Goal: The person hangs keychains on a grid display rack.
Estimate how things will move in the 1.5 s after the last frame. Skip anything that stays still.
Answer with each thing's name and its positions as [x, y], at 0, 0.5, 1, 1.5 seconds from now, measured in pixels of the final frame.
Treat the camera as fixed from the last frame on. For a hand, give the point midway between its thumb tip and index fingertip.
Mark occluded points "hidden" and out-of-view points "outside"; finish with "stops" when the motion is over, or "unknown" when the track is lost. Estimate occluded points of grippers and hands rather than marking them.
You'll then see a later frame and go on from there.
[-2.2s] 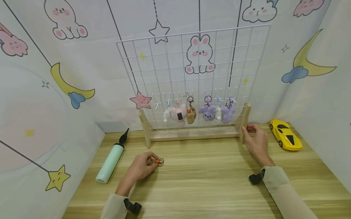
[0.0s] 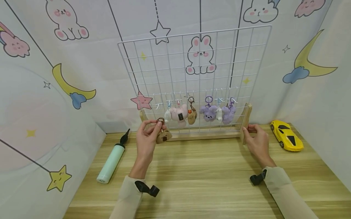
brown plush capybara keychain: [164, 135] [162, 129] [161, 125] [162, 122]
left hand: [157, 122] [152, 116] [151, 113] [152, 111]

